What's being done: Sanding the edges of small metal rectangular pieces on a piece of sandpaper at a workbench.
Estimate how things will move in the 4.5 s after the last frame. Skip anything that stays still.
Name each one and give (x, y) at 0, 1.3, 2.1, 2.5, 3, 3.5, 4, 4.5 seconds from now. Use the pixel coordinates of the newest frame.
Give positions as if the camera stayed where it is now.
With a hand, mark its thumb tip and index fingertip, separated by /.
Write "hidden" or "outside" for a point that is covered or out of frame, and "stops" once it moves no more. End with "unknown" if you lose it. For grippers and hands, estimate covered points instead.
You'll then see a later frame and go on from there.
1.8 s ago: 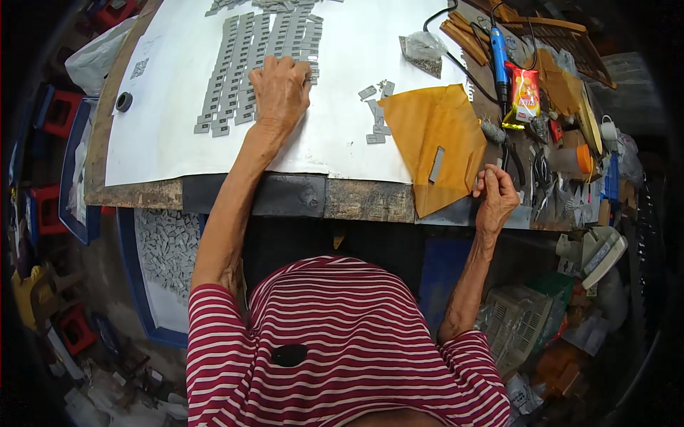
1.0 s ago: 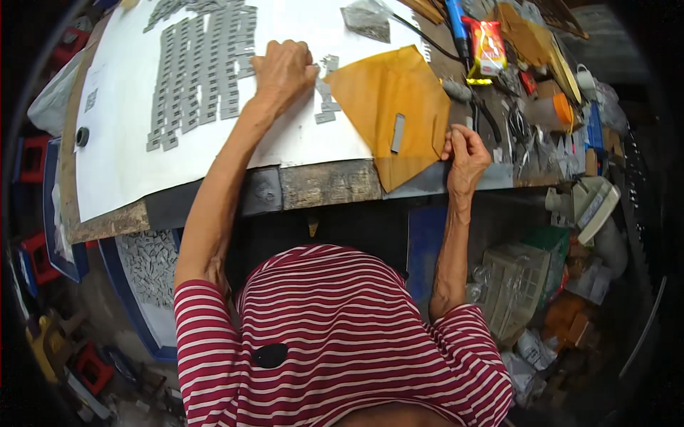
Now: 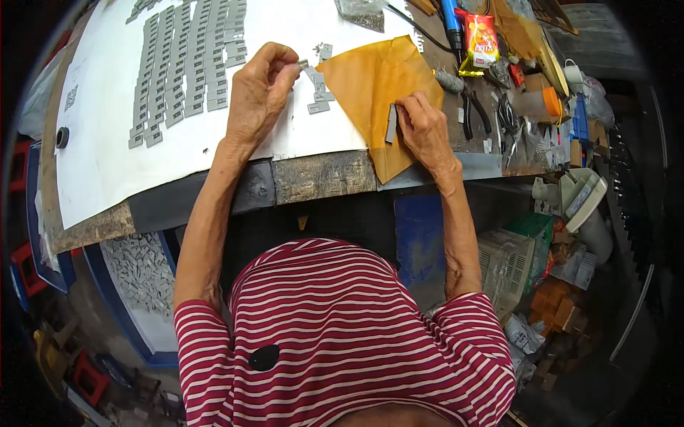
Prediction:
small gray rectangular metal piece: (302, 65) (324, 83) (338, 94) (342, 102) (342, 103) (342, 102) (338, 91) (266, 65)
left hand: (298, 67)/(296, 64) (320, 90)/(327, 84) (333, 95)/(338, 85) (339, 102)/(343, 96) (338, 104)/(341, 100) (339, 103)/(343, 99) (328, 97)/(331, 85) (265, 72)/(261, 62)
right hand: (401, 109)/(404, 105) (414, 102)/(413, 107) (365, 94)/(363, 92) (355, 102)/(355, 100) (354, 101)/(355, 100) (351, 99)/(349, 102) (360, 82)/(351, 87) (419, 92)/(410, 88)

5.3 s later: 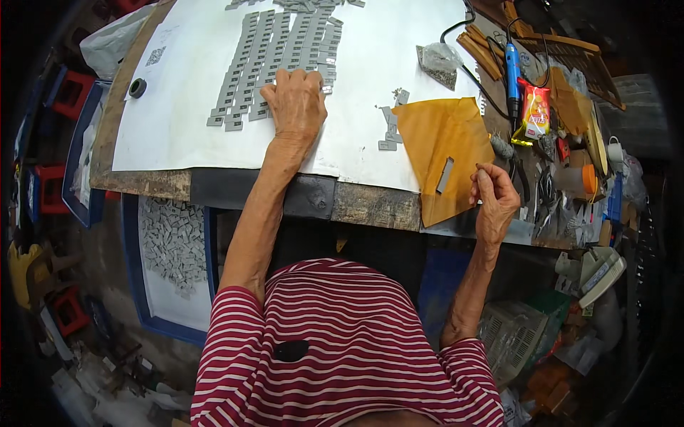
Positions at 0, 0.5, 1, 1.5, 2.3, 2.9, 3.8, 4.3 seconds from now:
small gray rectangular metal piece: hidden hidden hidden (398, 93) (390, 115) (391, 121) (394, 127) (395, 129)
left hand: (317, 96)/(317, 87) (339, 94)/(345, 87) (395, 92)/(406, 86) (394, 94)/(401, 87) (387, 118)/(388, 108) (386, 123)/(388, 114) (389, 125)/(393, 118) (391, 128)/(395, 120)
right hand: (483, 172)/(479, 166) (484, 176)/(481, 171) (478, 182)/(475, 178) (473, 179)/(471, 176) (459, 160)/(460, 158) stops

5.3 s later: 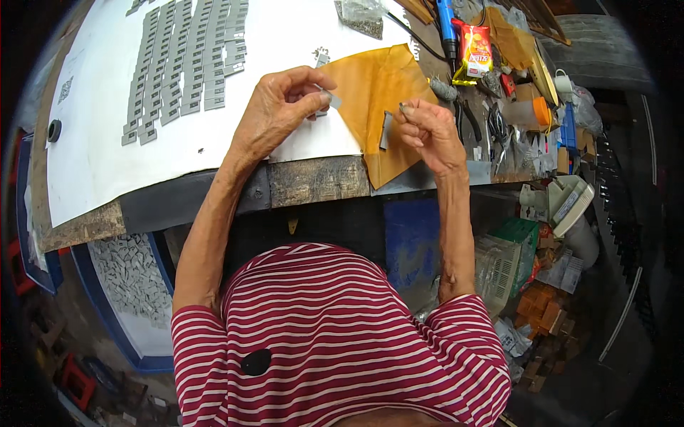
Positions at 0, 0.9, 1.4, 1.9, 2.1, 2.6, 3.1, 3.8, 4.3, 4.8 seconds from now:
small gray rectangular metal piece: (330, 98) (344, 104) (333, 97) (346, 112) (345, 131) (340, 156) (342, 157) (339, 145) (333, 152) (311, 130)
tiny metal insert: (402, 105) (361, 102) (344, 104) (360, 125) (360, 132) (343, 153) hidden hidden hidden hidden
left hand: (326, 98)/(330, 89) (341, 110)/(343, 98) (335, 102)/(339, 86) (346, 113)/(354, 101) (339, 128)/(346, 120) (331, 150)/(339, 145) (335, 152)/(342, 145) (337, 150)/(343, 137) (331, 157)/(334, 142) (308, 140)/(307, 123)
right hand: (408, 109)/(402, 110) (370, 102)/(368, 99) (351, 109)/(350, 111) (366, 127)/(365, 125) (366, 133)/(365, 131) (349, 156)/(349, 147) (349, 155)/(349, 149) (354, 142)/(350, 140) (347, 147)/(345, 148) (335, 125)/(323, 120)

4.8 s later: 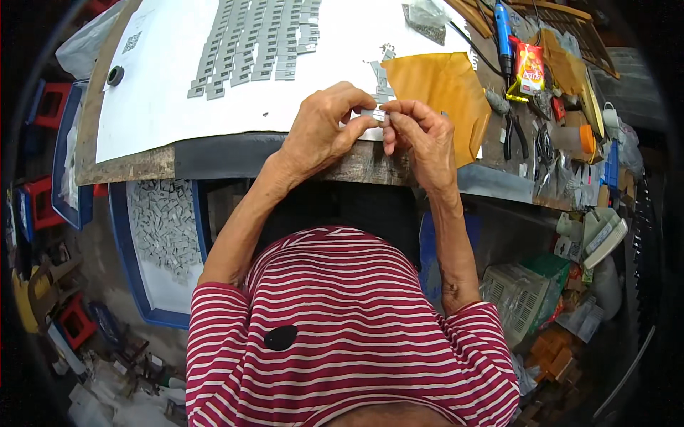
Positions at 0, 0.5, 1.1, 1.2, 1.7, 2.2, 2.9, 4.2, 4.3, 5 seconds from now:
small gray rectangular metal piece: (373, 114) (320, 75) (315, 75) (316, 75) (312, 68) (310, 66) stops
left hand: (369, 124)/(369, 109) (323, 85)/(319, 73) (311, 82)/(310, 69) (310, 81)/(310, 69) (306, 74)/(306, 65) (356, 92)/(355, 86) (363, 115)/(361, 106) (367, 110)/(370, 97) (366, 110)/(370, 97) (366, 93)/(372, 81)
right hand: (395, 115)/(384, 109) (433, 130)/(427, 122) (450, 145)/(445, 135) (455, 147)/(450, 137) (452, 147)/(447, 138) (454, 148)/(449, 140) (458, 131)/(457, 126) (449, 118)/(452, 114) (448, 117)/(452, 113) (461, 113)/(458, 119)

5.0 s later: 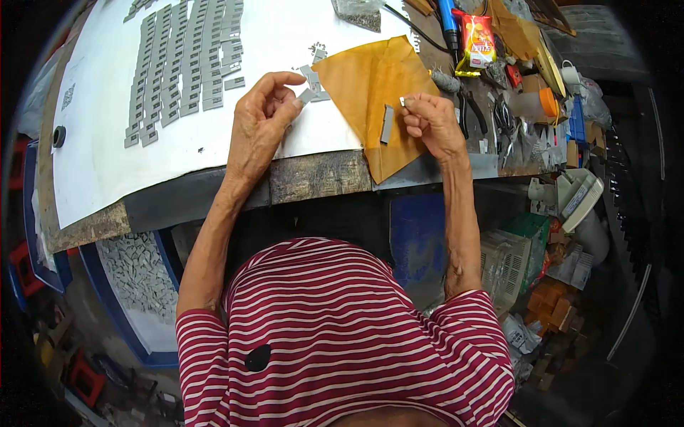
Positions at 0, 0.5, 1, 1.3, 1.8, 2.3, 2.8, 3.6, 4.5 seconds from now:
small gray rectangular metal piece: (305, 97) (302, 104) (310, 113) (311, 111) (311, 111) (311, 110) (319, 113) (282, 114) (243, 114)
tiny metal insert: (403, 101) (395, 100) (347, 104) (326, 109) hidden hidden hidden hidden hidden
left hand: (298, 103)/(303, 87) (298, 105)/(307, 91) (308, 110)/(313, 96) (307, 105)/(307, 99) (303, 107)/(306, 100) (306, 110)/(313, 99) (316, 118)/(318, 108) (282, 122)/(277, 109) (239, 120)/(236, 113)
right hand: (408, 101)/(405, 107) (402, 101)/(395, 102) (353, 103)/(354, 98) (332, 108)/(331, 106) (325, 110)/(326, 107) (325, 109)/(323, 110) (333, 110)/(330, 111) (343, 104)/(334, 105) (357, 119)/(348, 118)

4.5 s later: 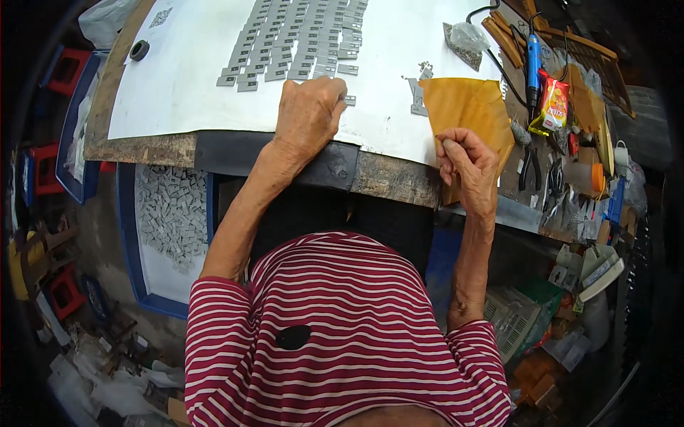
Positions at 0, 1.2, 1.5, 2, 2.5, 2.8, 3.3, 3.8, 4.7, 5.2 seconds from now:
small gray rectangular metal piece: (348, 100) (347, 78) (347, 72) (347, 72) (347, 72) (347, 72) (347, 72) (347, 72) (347, 72) hidden
small gray rectangular metal piece: hidden hidden hidden hidden (415, 102) (422, 98) (419, 113) (420, 119) (423, 123) (427, 121)
tiny metal insert: hidden hidden hidden hidden hidden hidden hidden hidden (480, 136) (447, 127)
left hand: (341, 104)/(340, 97) (392, 92)/(394, 86) (403, 90)/(420, 90) (404, 93)/(418, 89) (405, 95)/(416, 91) (410, 96)/(419, 91) (408, 115)/(415, 107) (414, 120)/(418, 112) (419, 121)/(422, 117) (425, 122)/(428, 117)
right hand: (448, 142)/(440, 138) (455, 149)/(448, 146) (457, 152)/(449, 149) (487, 150)/(480, 145) (479, 145)/(478, 142) (474, 143)/(477, 142) (474, 145)/(477, 141) (475, 145)/(478, 142) (484, 139)/(482, 145) (456, 125)/(452, 129)

